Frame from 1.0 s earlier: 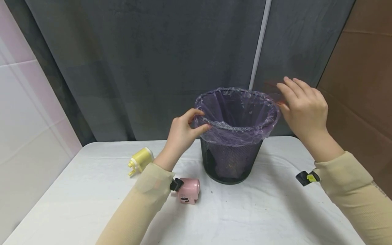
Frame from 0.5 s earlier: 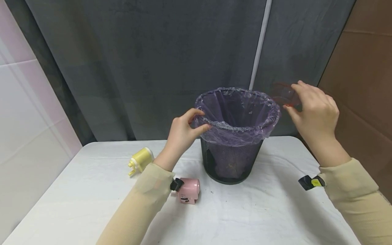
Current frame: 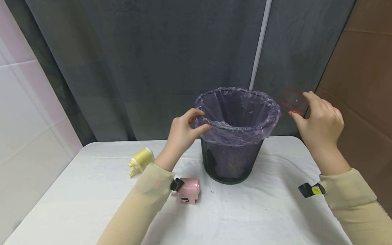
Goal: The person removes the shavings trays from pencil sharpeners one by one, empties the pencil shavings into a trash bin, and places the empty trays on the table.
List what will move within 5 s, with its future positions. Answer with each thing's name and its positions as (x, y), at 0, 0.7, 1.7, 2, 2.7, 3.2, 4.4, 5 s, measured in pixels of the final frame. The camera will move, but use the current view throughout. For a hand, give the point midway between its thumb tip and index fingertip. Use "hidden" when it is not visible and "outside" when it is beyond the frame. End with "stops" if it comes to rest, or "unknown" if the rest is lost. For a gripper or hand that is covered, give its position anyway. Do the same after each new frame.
clear pink shavings tray: (295, 103) (302, 117) (299, 140) (298, 145) (294, 159) (293, 165) (290, 170) (290, 169)
right hand: (288, 104) (295, 120) (292, 141) (292, 147) (289, 161) (288, 166) (285, 172) (285, 172)

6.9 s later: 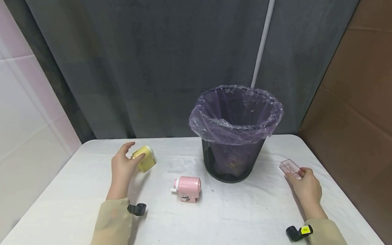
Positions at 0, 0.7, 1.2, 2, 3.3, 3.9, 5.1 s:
yellow pencil sharpener: (144, 159) (144, 159) (144, 159) (144, 159) (159, 151) (164, 155) (183, 166)
left hand: (131, 148) (133, 155) (133, 155) (133, 156) (146, 148) (152, 149) (168, 158)
right hand: (286, 171) (286, 171) (286, 171) (286, 171) (288, 161) (286, 150) (269, 161)

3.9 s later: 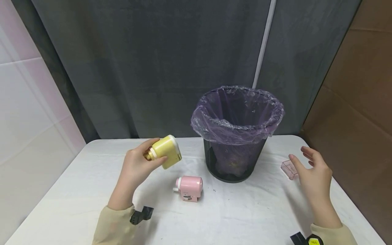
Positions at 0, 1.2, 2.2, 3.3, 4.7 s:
yellow pencil sharpener: (166, 151) (182, 161) (190, 168) (201, 177) (205, 183)
left hand: (154, 149) (170, 158) (179, 165) (190, 173) (196, 180)
right hand: (287, 150) (269, 161) (242, 161) (214, 177) (207, 186)

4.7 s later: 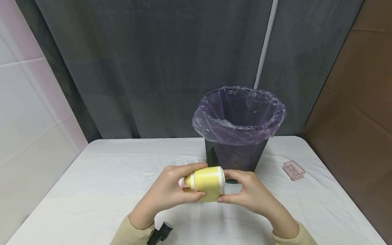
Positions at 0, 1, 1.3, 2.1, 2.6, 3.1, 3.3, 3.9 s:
yellow pencil sharpener: (206, 183) (208, 185) (207, 185) (207, 185) (206, 184) (205, 185) (204, 185) (194, 180)
left hand: (197, 180) (198, 183) (197, 183) (197, 183) (197, 182) (195, 182) (195, 183) (185, 177)
right hand: (209, 186) (210, 189) (210, 188) (211, 190) (211, 189) (213, 188) (213, 189) (221, 184)

